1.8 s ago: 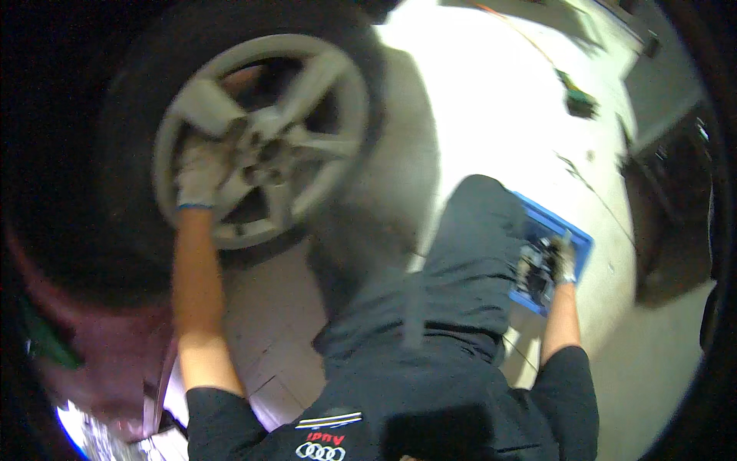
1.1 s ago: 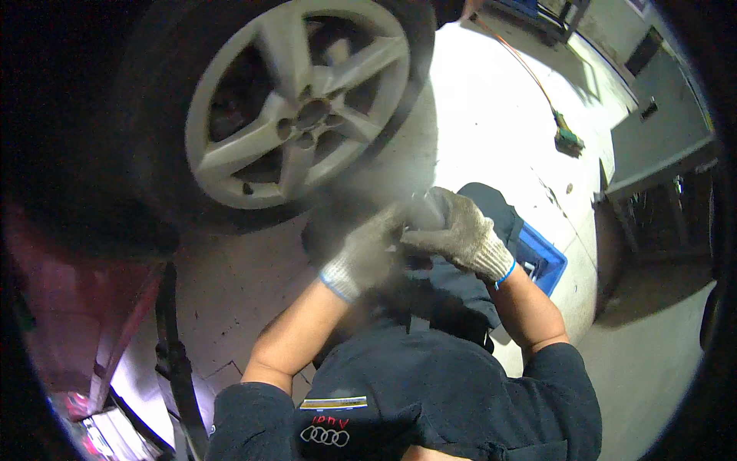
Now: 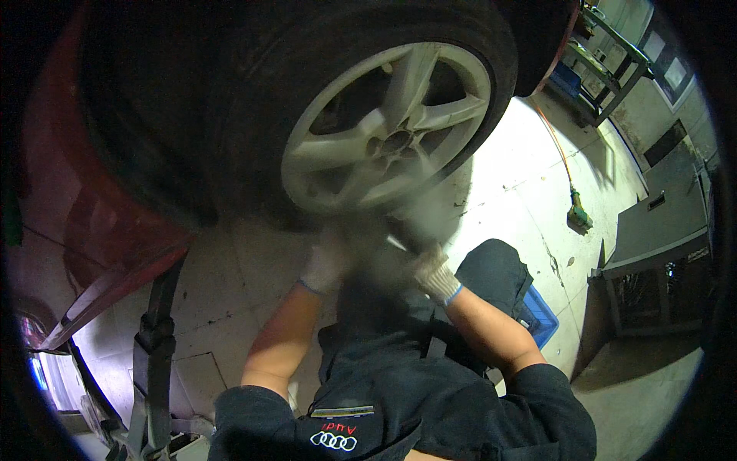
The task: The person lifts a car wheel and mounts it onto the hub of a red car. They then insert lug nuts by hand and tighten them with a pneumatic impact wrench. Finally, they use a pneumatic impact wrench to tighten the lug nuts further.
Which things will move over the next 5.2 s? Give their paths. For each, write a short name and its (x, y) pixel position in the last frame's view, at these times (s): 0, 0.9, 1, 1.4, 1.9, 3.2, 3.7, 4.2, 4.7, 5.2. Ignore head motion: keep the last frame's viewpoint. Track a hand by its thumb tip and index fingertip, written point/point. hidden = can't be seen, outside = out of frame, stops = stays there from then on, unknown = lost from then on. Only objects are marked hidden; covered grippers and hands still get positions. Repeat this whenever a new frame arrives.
steel lug socket: (398, 242) (381, 191) hidden hidden hidden hidden (385, 224) (421, 154) (417, 149) (414, 144)
left hand: (369, 230)/(363, 212) (331, 257)/(330, 254) (327, 256)/(328, 256) (336, 260)/(332, 253) (340, 266)/(337, 250) (330, 241)/(325, 222) (371, 215)/(357, 192) (365, 226)/(362, 211) (367, 238)/(363, 226) (384, 251)/(379, 235)
right hand: (385, 245)/(391, 216) (378, 182)/(386, 163) (376, 185)/(385, 166) (378, 180)/(375, 174) (385, 164)/(375, 162) (393, 174)/(381, 169) (409, 250)/(408, 237) (411, 175)/(421, 152) (403, 154)/(407, 140) (403, 151)/(402, 140)

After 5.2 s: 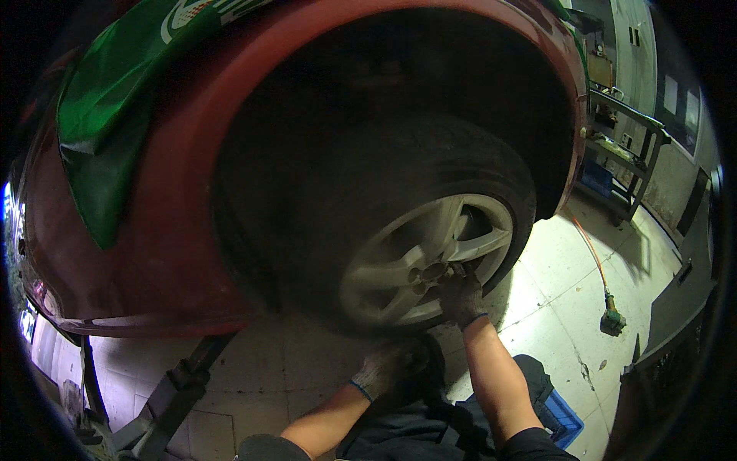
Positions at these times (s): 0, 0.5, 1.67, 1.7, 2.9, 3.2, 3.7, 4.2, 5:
steel lug socket: (450, 273) hidden (424, 329) (424, 329) (418, 293) (416, 283) (416, 283) (416, 281) hidden
left hand: (413, 361)/(412, 348) (407, 359)/(405, 349) (408, 327)/(403, 305) (407, 328)/(404, 307) (393, 335)/(384, 310) (384, 333)/(370, 311) (381, 322)/(372, 306) (376, 316)/(365, 300) (364, 316)/(360, 306)
right hand: (440, 279)/(441, 270) (449, 277)/(448, 268) (424, 350)/(433, 328) (423, 350)/(431, 328) (419, 274)/(415, 275) (407, 279)/(427, 269) (406, 283)/(420, 269) (417, 275)/(424, 270) (413, 287)/(418, 274)

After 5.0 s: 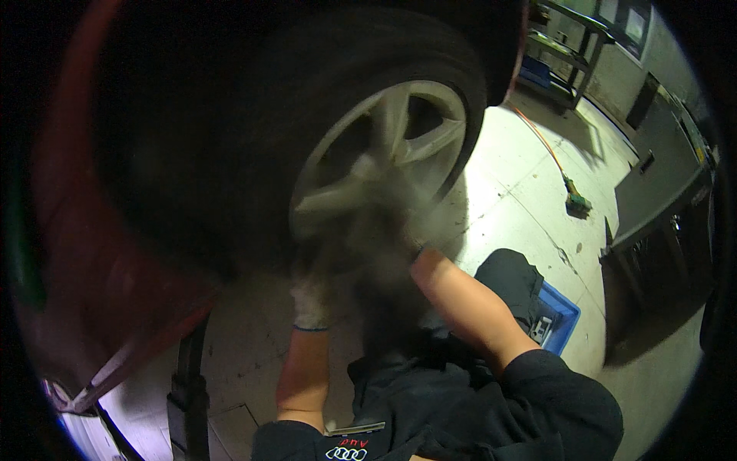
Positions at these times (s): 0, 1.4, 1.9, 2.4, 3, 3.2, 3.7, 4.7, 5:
green and yellow pneumatic impact wrench: (577, 202) (577, 202) (577, 201) (573, 205) (553, 243) (549, 249) (560, 229) (448, 253) (441, 256)
right hand: (369, 203)/(370, 188) (572, 240)/(582, 241) (562, 201)/(575, 197) (561, 211)/(570, 203) (537, 241)/(541, 248) (530, 238)/(535, 251) (540, 233)/(544, 237) (486, 230)/(463, 221) (479, 234)/(458, 225)

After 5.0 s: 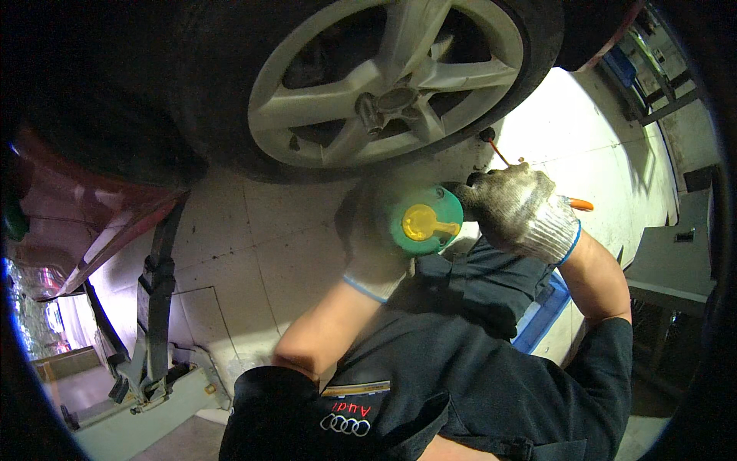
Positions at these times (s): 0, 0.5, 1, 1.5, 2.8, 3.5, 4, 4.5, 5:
green and yellow pneumatic impact wrench: (425, 219) (424, 238) (428, 251) (433, 254) (424, 236) (405, 210) (404, 202) (403, 193) (399, 192)
left hand: (405, 213)/(420, 190) (410, 234)/(411, 209) (400, 247)/(420, 239) (401, 239)/(418, 239) (389, 194)/(399, 174) (387, 157)/(386, 141) (389, 162)/(379, 133) (388, 148)/(357, 122) (376, 121)/(371, 114)
right hand: (483, 211)/(463, 189) (481, 239)/(453, 204) (450, 273)/(445, 233) (452, 286)/(432, 229) (455, 225)/(446, 195) (431, 203)/(434, 174) (420, 183)/(414, 160) (419, 185)/(418, 163) (413, 176)/(410, 155)

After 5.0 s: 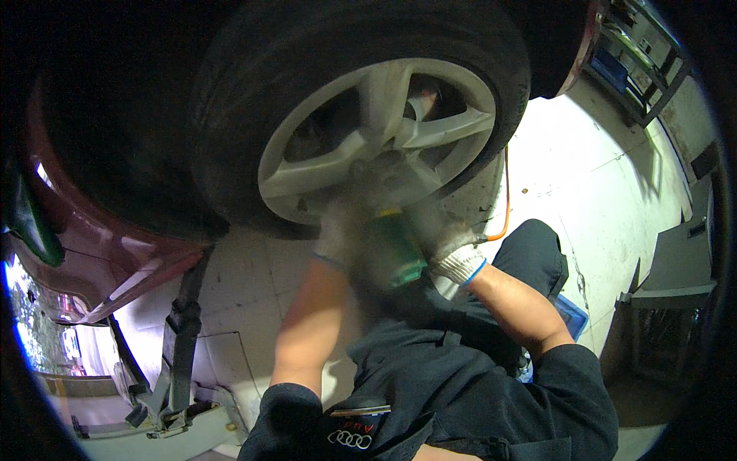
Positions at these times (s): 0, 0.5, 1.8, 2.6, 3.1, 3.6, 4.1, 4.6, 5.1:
green and yellow pneumatic impact wrench: (394, 242) (412, 263) (430, 234) (437, 241) (435, 235) (431, 229) (430, 227) (435, 263) (402, 243)
left hand: (369, 181)/(368, 172) (383, 185)/(392, 183) (399, 178)/(399, 184) (414, 193)/(405, 192) (391, 162)/(398, 158) (394, 143)/(394, 150) (396, 145)/(396, 148) (395, 189)/(400, 187) (373, 192)/(380, 188)
right hand: (410, 225)/(407, 207) (429, 256)/(432, 233) (454, 239)/(456, 224) (460, 253)/(462, 231) (439, 248)/(442, 219) (430, 232)/(431, 210) (434, 235)/(438, 209) (445, 260)/(447, 231) (421, 242)/(419, 217)

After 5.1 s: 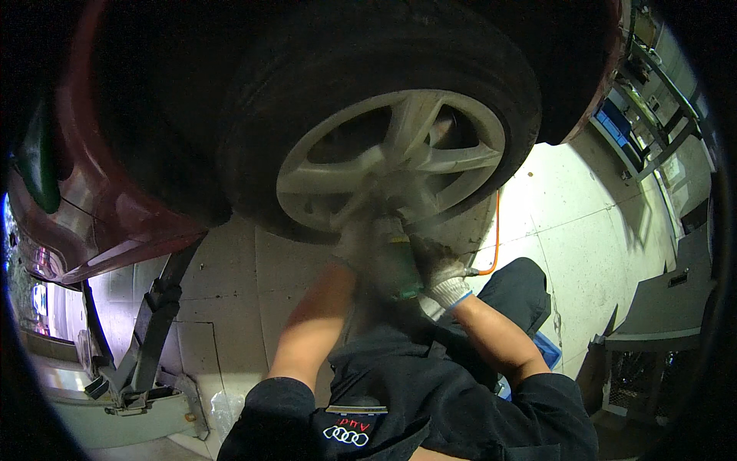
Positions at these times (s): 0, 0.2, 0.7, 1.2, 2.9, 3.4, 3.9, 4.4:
green and yellow pneumatic impact wrench: (396, 259) (398, 259) (430, 249) (433, 283) (398, 258) (395, 253) stops
left hand: (377, 207)/(383, 204) (378, 203)/(384, 203) (416, 206)/(415, 193) (418, 240)/(410, 221) (380, 205)/(381, 191) (369, 182)/(375, 185) (372, 184)/(378, 185) (372, 182)/(372, 180)
right hand: (414, 261)/(416, 237) (415, 261)/(416, 239) (432, 261)/(437, 232) (446, 275)/(448, 254) (419, 257)/(418, 231) (407, 251)/(408, 226) (420, 246)/(420, 224) (409, 243)/(414, 230)

